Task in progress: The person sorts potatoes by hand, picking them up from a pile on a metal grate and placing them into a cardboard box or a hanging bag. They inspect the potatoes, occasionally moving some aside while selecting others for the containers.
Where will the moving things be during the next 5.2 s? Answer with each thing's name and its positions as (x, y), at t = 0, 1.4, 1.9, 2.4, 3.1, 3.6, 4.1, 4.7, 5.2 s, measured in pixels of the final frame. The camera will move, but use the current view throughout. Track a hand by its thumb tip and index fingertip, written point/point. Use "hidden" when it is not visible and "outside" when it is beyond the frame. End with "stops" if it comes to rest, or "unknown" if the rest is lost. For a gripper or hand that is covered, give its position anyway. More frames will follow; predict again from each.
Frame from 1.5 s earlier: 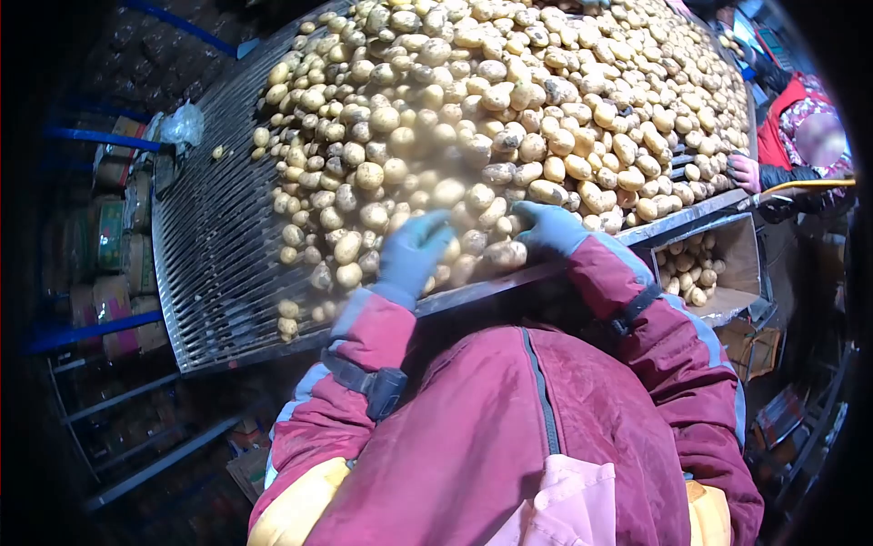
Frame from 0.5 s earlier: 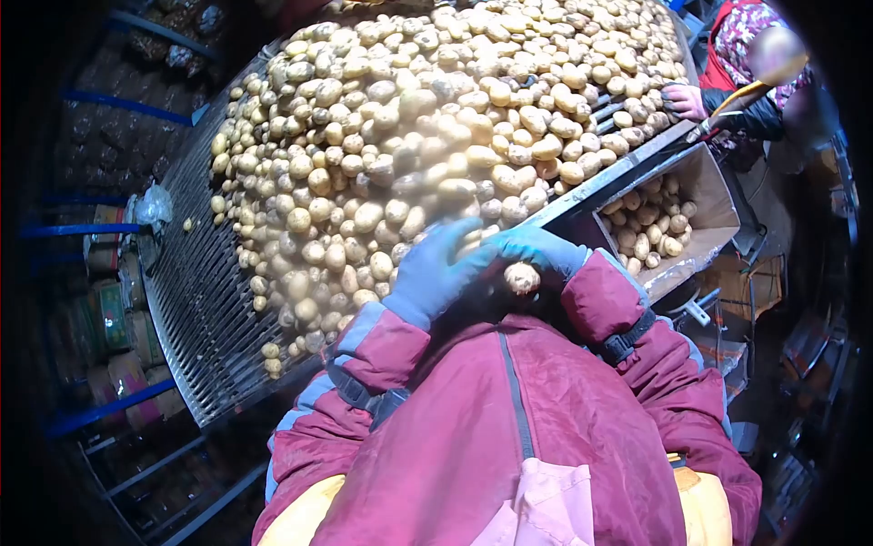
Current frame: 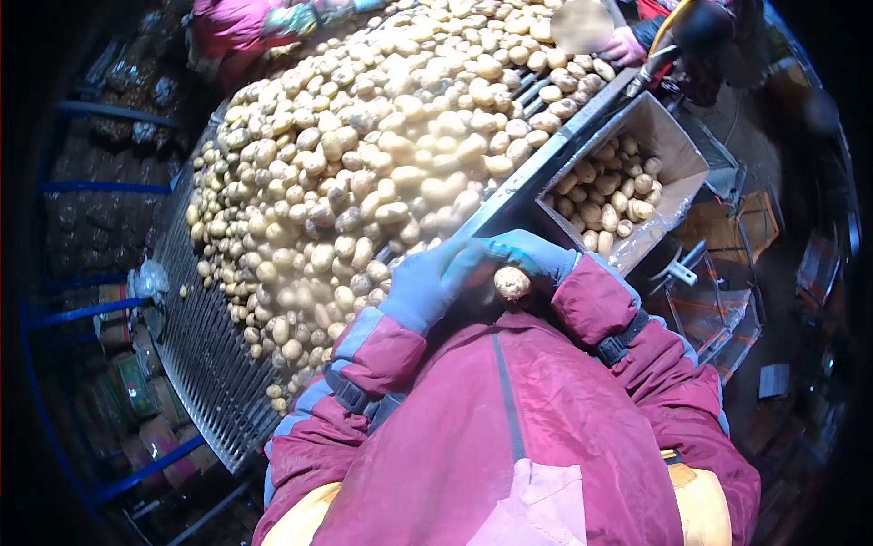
blemished potato: (511, 283) (720, 321) hidden hidden hidden hidden hidden hidden hidden
oval yellow potato: (477, 274) (732, 296) hidden hidden hidden hidden hidden hidden hidden
brownish potato: hidden hidden hidden hidden (359, 253) (354, 252) (382, 243) (401, 246) (401, 248)
left hand: (472, 250)/(474, 243) (543, 231)/(548, 232) (426, 231)/(436, 222) (297, 277)/(293, 270) (333, 255)/(328, 239) (303, 289)/(284, 273) (271, 257)/(252, 247) (270, 259)/(261, 241) (253, 248)/(282, 229)
right hand: (478, 249)/(460, 264) (738, 297)/(735, 293) (704, 197)/(686, 202) (470, 161)/(462, 174) (347, 235)/(352, 244) (339, 251)/(337, 250) (361, 235)/(361, 249) (387, 255)/(369, 249) (390, 269)/(363, 252)

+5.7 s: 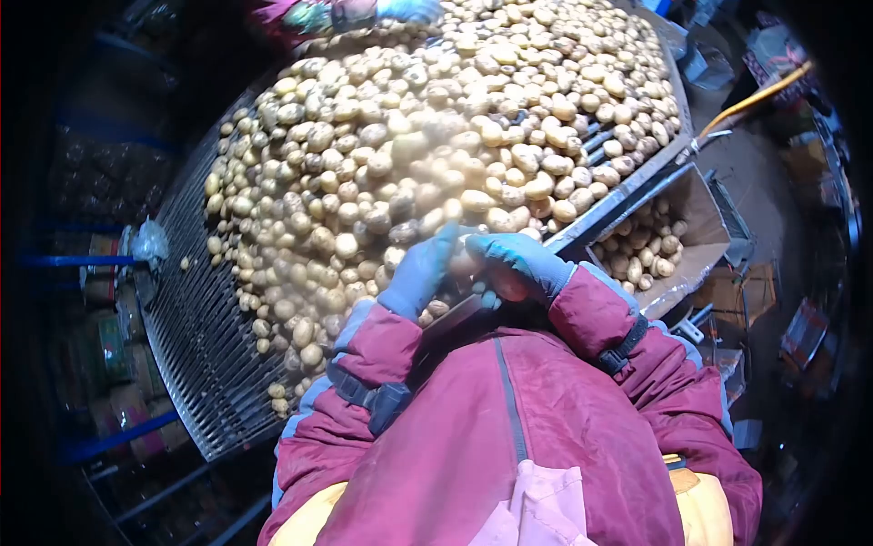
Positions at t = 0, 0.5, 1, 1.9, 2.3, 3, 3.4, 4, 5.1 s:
brownish potato: (507, 284) (568, 303) (659, 303) (718, 340) hidden hidden hidden hidden hidden
pale potato: (464, 258) (534, 276) (648, 264) hidden hidden hidden hidden hidden hidden
left hand: (457, 234)/(464, 240) (527, 246)/(528, 250) (575, 252)/(574, 230) (567, 254)/(570, 250) (530, 240)/(530, 239) (432, 230)/(371, 189) (401, 211)/(373, 179) (425, 158)/(407, 128) (532, 242)/(533, 209)
right hand: (469, 248)/(449, 253) (541, 254)/(521, 275) (664, 261)/(638, 260) (729, 315)/(720, 308) (738, 311)/(732, 303) (609, 153)/(611, 141) (594, 153)/(599, 140) (594, 154)/(599, 142) (714, 326)/(704, 317)

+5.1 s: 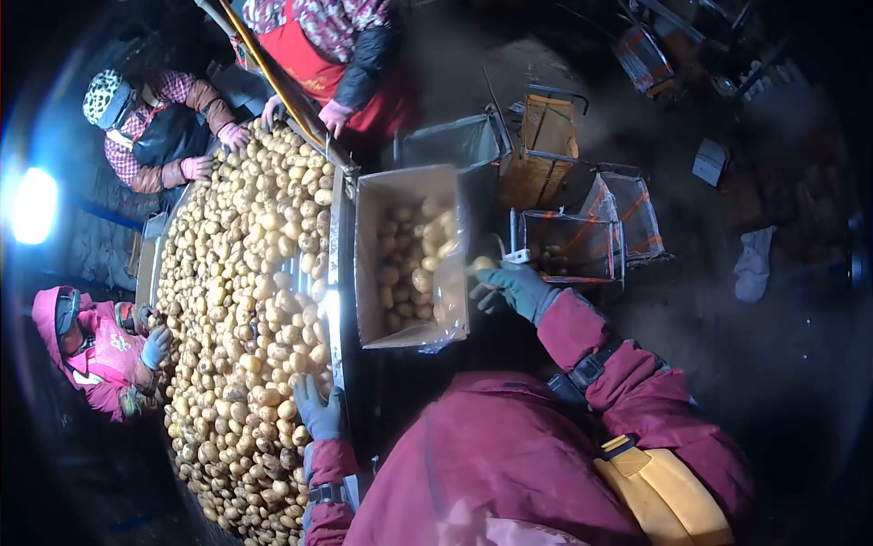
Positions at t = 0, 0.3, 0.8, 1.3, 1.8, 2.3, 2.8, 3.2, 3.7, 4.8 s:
small yellow potato: (483, 268) (548, 134) hidden hidden hidden hidden hidden hidden hidden hidden
left hand: (332, 390)/(309, 374) (336, 391)/(314, 377) (306, 434)/(266, 439) (296, 419)/(254, 432) (238, 335)/(214, 348) (234, 416)/(211, 420) (241, 451)/(227, 471) (208, 388)/(196, 409) (230, 336)/(211, 339) (232, 343)/(215, 355)
right hand: (481, 269)/(472, 271) (525, 167)/(514, 170) (329, 276)/(327, 275) (307, 289)/(296, 269) (305, 289)/(295, 274) (303, 290)/(297, 278) stops

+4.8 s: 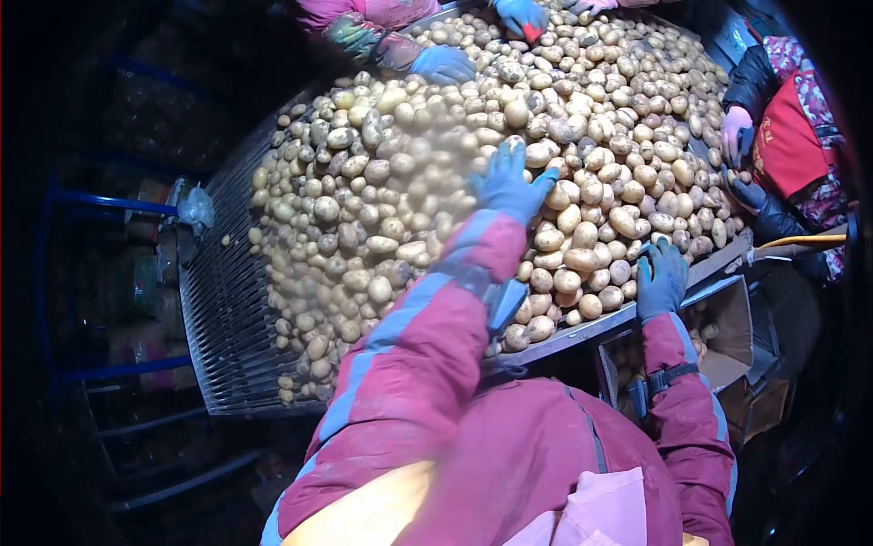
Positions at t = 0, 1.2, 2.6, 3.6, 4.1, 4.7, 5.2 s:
brownish potato: hidden hidden hidden (357, 216) (485, 300) (523, 328) (547, 351)
left hand: (552, 176)/(512, 144) (377, 289)/(345, 266) (344, 272)/(341, 260) (362, 218)/(360, 211) (428, 252)/(435, 233) (397, 184)/(381, 161) (431, 206)/(451, 204)
right hand: (643, 262)/(653, 248) (654, 254)/(658, 244) (470, 273)/(467, 263) (494, 284)/(487, 276) (480, 263)/(469, 275) (525, 286)/(500, 301) (551, 290)/(514, 311)

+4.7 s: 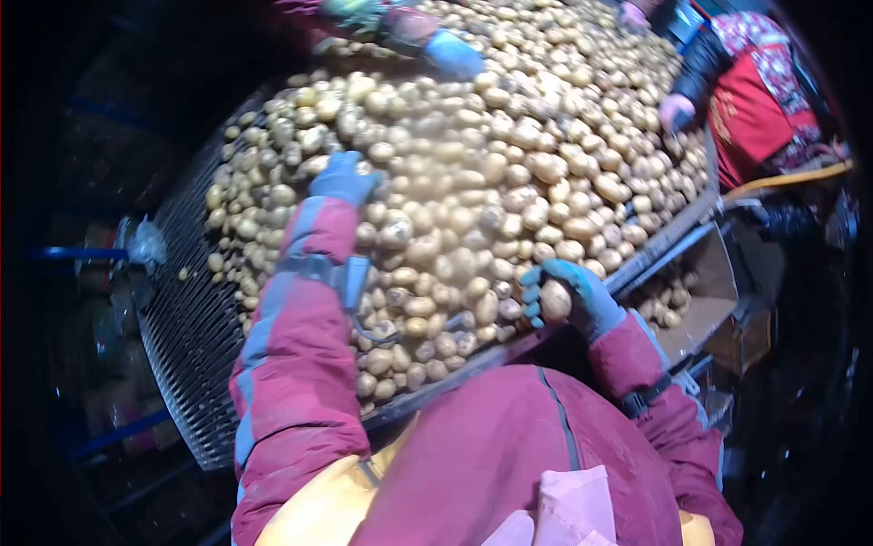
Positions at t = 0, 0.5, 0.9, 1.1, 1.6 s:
brownish potato: (554, 300) (584, 317) (637, 360) (669, 361) (711, 419)
round tan potato: hidden (457, 216) (622, 317) (666, 323) hidden
left hand: (379, 177)/(356, 155) (443, 188)/(457, 186) (626, 321)/(619, 278) (628, 320)/(625, 292) (615, 314)/(611, 302)
right hand: (549, 258)/(524, 278) (579, 256)/(543, 284) (641, 308)/(611, 311) (678, 323)/(656, 320) (732, 397)/(735, 390)

